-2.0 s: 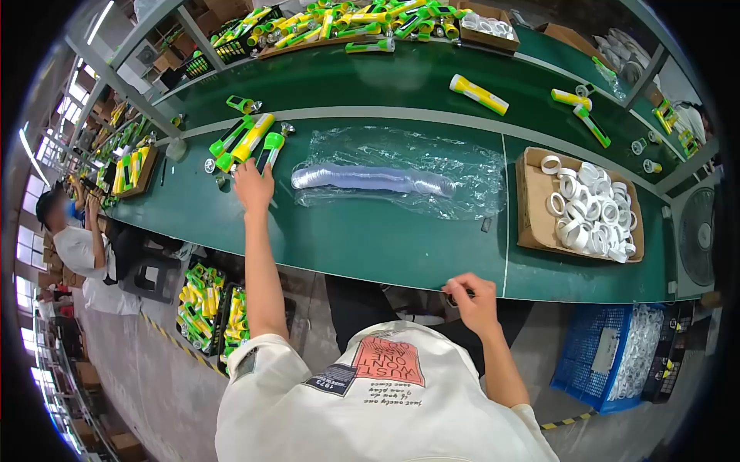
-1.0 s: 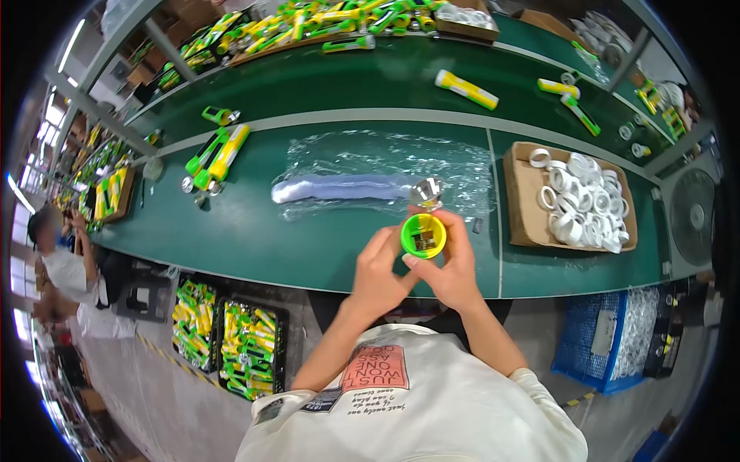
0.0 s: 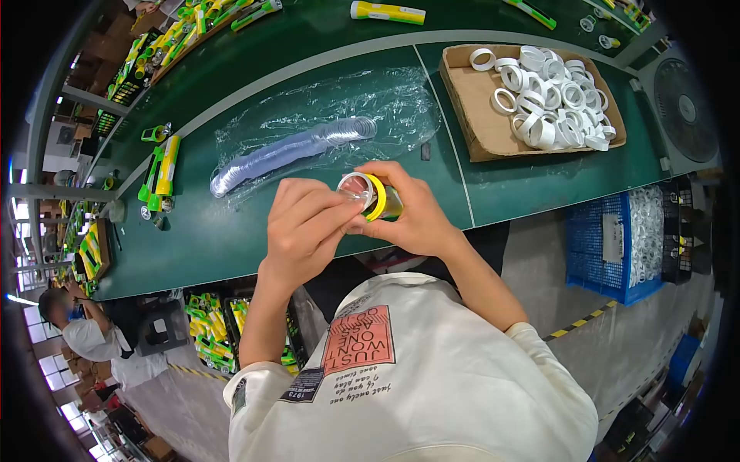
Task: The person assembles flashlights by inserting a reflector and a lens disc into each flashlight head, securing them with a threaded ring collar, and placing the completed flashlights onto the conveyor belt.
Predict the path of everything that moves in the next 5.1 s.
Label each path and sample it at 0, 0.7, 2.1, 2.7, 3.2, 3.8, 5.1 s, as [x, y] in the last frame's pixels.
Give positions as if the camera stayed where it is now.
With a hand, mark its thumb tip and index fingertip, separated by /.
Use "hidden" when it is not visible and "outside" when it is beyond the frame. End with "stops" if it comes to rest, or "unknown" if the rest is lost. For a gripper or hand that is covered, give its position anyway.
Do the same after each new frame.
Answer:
green and yellow flashlight: [379, 198] [388, 199] [392, 190] [394, 196] [394, 200] [399, 193] [391, 194]
silver reflector cup: [355, 192] [372, 188] [395, 186] [395, 192] [397, 194] [402, 188] [392, 191]
clear lens disc: hidden hidden hidden [364, 185] [392, 194] [399, 190] [392, 191]
left hand: [354, 222]/[355, 204] [373, 218]/[376, 197] [356, 152]/[360, 135] [374, 179]/[371, 175] [383, 191]/[384, 171] [392, 208]/[395, 167] [392, 211]/[388, 159]
right hand: [351, 232]/[358, 170] [361, 221]/[371, 175] [370, 216]/[378, 196] [373, 222]/[391, 200] [371, 227]/[407, 188] [395, 221]/[417, 188] [414, 147]/[412, 134]

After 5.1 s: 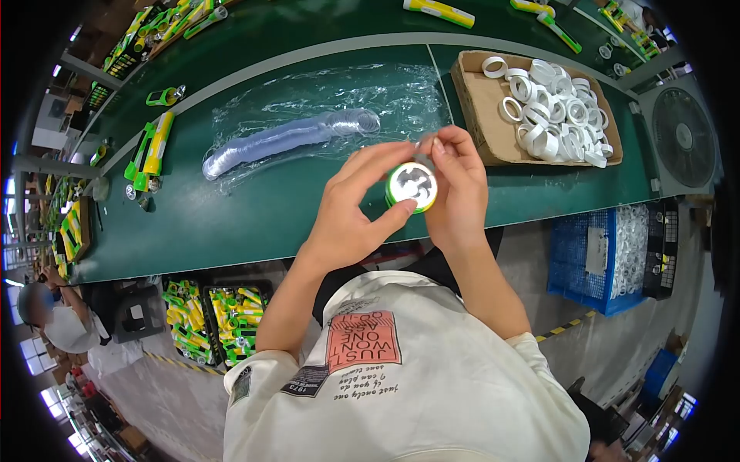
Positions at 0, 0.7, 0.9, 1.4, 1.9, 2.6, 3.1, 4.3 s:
green and yellow flashlight: [410, 189] [409, 197] [411, 191] [410, 196] [408, 195] [406, 185] [395, 158] [406, 185]
green and yellow flashlight: [163, 97] [163, 97] [163, 97] [163, 97] [163, 97] [175, 84] [181, 87] [178, 148]
silver reflector cup: [412, 186] [410, 196] [412, 188] [411, 193] [408, 194] [406, 185] [392, 170] [407, 186]
silver reflector cup: [179, 91] [179, 91] [179, 91] [179, 91] [179, 91] [191, 81] [190, 90] [196, 104]
clear lens disc: [412, 186] [410, 196] [412, 188] [411, 193] [408, 194] [406, 185] [392, 170] [407, 186]
clear lens disc: [425, 150] [440, 177] [444, 185] [454, 206] [434, 194] hidden hidden [433, 196]
left hand: [409, 206]/[411, 153] [410, 232]/[408, 175] [400, 216]/[394, 183] [400, 221]/[395, 199] [400, 221]/[396, 198] [160, 96]/[162, 83] [172, 94]/[179, 76] [355, 202]/[353, 173]
right hand: [436, 145]/[435, 131] [421, 208]/[426, 190] [423, 203]/[427, 183] [446, 197]/[437, 178] [427, 185]/[424, 174] [427, 190]/[426, 177] [403, 186]/[408, 169] [428, 183]/[426, 171]

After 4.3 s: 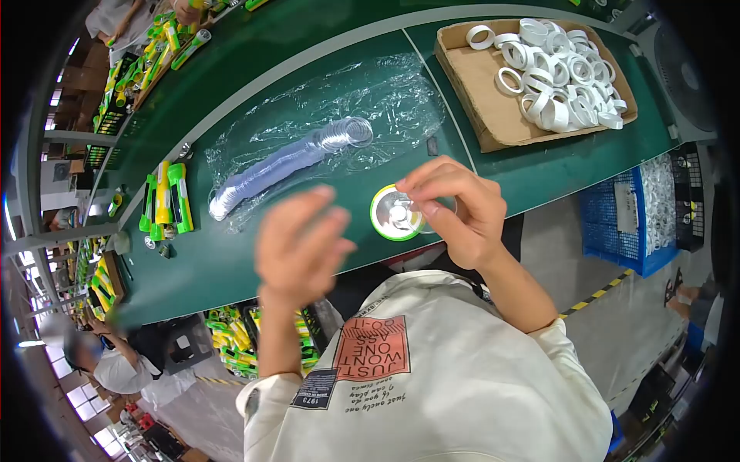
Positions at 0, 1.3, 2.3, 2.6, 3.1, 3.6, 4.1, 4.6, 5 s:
green and yellow flashlight: [397, 214] [405, 225] [411, 215] [416, 209] [424, 207] [416, 210] [409, 212] [410, 220] [410, 224]
clear lens disc: [398, 214] [405, 224] [404, 212] [411, 208] [406, 204] [416, 208] [409, 211] hidden hidden
white threaded ring collar: [509, 81] [509, 81] [516, 83] [479, 95] [406, 206] [415, 208] [409, 210] [412, 220] [414, 227]
left hand: [349, 239]/[339, 210] [409, 247]/[401, 229] [515, 100]/[512, 80] [476, 135]/[476, 100] [404, 239]/[411, 206] [407, 238]/[410, 208] [407, 243]/[397, 217] [406, 246]/[413, 196] [403, 249]/[436, 198]
right hand: [422, 204]/[415, 194] [412, 244]/[415, 220] [412, 236]/[414, 236] [418, 235]/[412, 231] [418, 224]/[412, 221] [425, 234]/[415, 212] [411, 242]/[400, 215] [411, 245]/[396, 223] [410, 247]/[398, 225]

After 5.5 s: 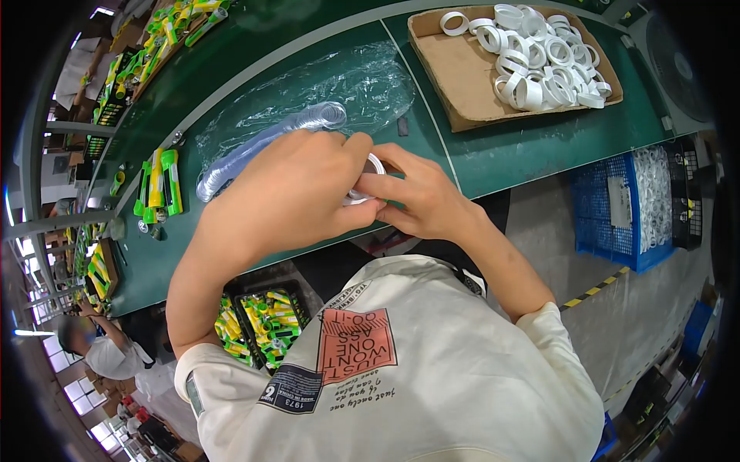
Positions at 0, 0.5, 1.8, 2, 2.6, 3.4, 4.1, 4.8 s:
green and yellow flashlight: [365, 182] [368, 184] [369, 180] [358, 191] [316, 214] [339, 245] [301, 199] [308, 170]
white threaded ring collar: [364, 180] [370, 181] [372, 178] [358, 192] [257, 227] [271, 239] [225, 193] [243, 156]
left hand: [356, 206]/[352, 166] [351, 202]/[382, 146] [339, 212]/[351, 162] [341, 217]/[374, 164] [326, 202]/[292, 180] [310, 220]/[302, 209] [242, 154]/[273, 152] [290, 163]/[313, 146]
right hand: [367, 209]/[348, 184] [367, 206]/[354, 183] [367, 210]/[351, 186] [363, 211]/[345, 191] [318, 226]/[325, 195] [329, 281]/[329, 258] [329, 243]/[337, 216] [335, 198]/[346, 155]

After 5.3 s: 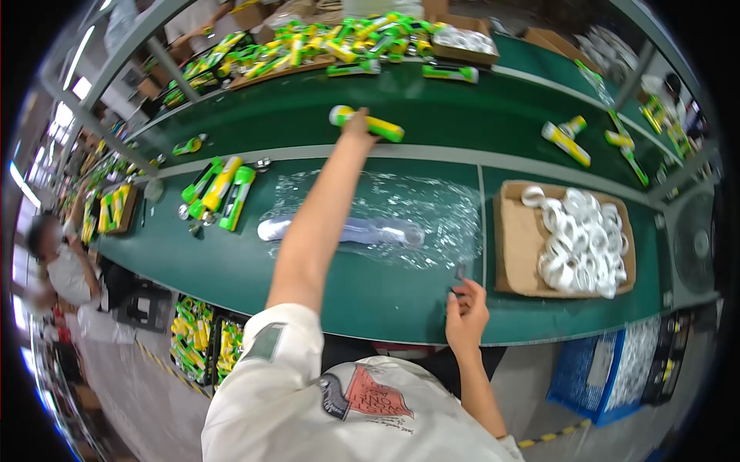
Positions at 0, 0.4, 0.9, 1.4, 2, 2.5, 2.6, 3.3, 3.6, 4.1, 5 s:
green and yellow flashlight: [368, 124] [454, 99] [454, 99] [454, 99] [454, 99] hidden hidden hidden hidden hidden hidden
green and yellow flashlight: [237, 198] [237, 198] [227, 178] [404, 293] [418, 324] [418, 315] [417, 315] [412, 320] [411, 321] [412, 322] [416, 326]
silver reflector cup: [262, 165] [252, 168] [237, 173] [441, 288] [440, 318] [418, 313] [416, 312] [414, 320] [414, 322] [414, 323] [419, 325]
clear lens disc: hidden hidden hidden hidden hidden hidden hidden hidden [413, 236] [415, 260] [418, 324]
white threaded ring collar: [335, 115] [428, 82] [428, 82] [428, 82] hidden hidden hidden hidden hidden hidden hidden
left hand: [365, 106]/[364, 112] [284, 144]/[263, 137] [236, 188]/[219, 165] [410, 313]/[400, 268] [413, 323]/[431, 317] [406, 337]/[422, 320] [405, 335]/[419, 317] [396, 276]/[402, 268] [407, 255]/[418, 244] [402, 250]/[404, 242] [415, 313]/[416, 304]
right hand: [451, 297]/[464, 279] [448, 298]/[452, 287] [442, 300]/[447, 291] [390, 321]/[408, 273] [395, 336]/[418, 294] [395, 335]/[419, 291] [395, 336]/[419, 292] [399, 334]/[405, 332] [398, 333]/[407, 332] [397, 336]/[406, 332] [400, 337]/[428, 326]

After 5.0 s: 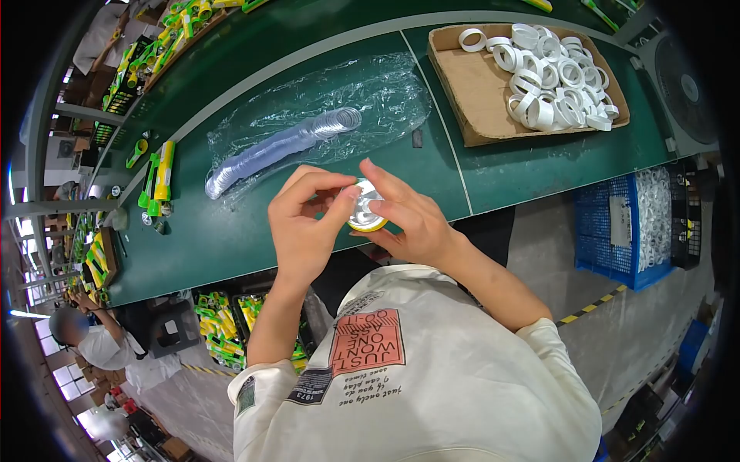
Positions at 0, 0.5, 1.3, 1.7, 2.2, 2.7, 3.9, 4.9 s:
white threaded ring collar: [472, 39] [472, 39] [476, 40] [479, 40] [357, 201] [366, 207] [371, 209] [372, 206]
left hand: [356, 193]/[351, 181] [347, 183]/[352, 178] [475, 46]/[479, 41] [471, 54]/[468, 33] [362, 233]/[369, 213] [388, 246]/[400, 199] [364, 240]/[365, 187] [360, 236]/[390, 187]
right hand: [356, 230]/[371, 201] [367, 227]/[363, 204] [373, 233]/[370, 213] [365, 234]/[374, 202] [366, 228]/[369, 192] [371, 231]/[375, 200] [375, 234]/[360, 211] [374, 233]/[365, 212]

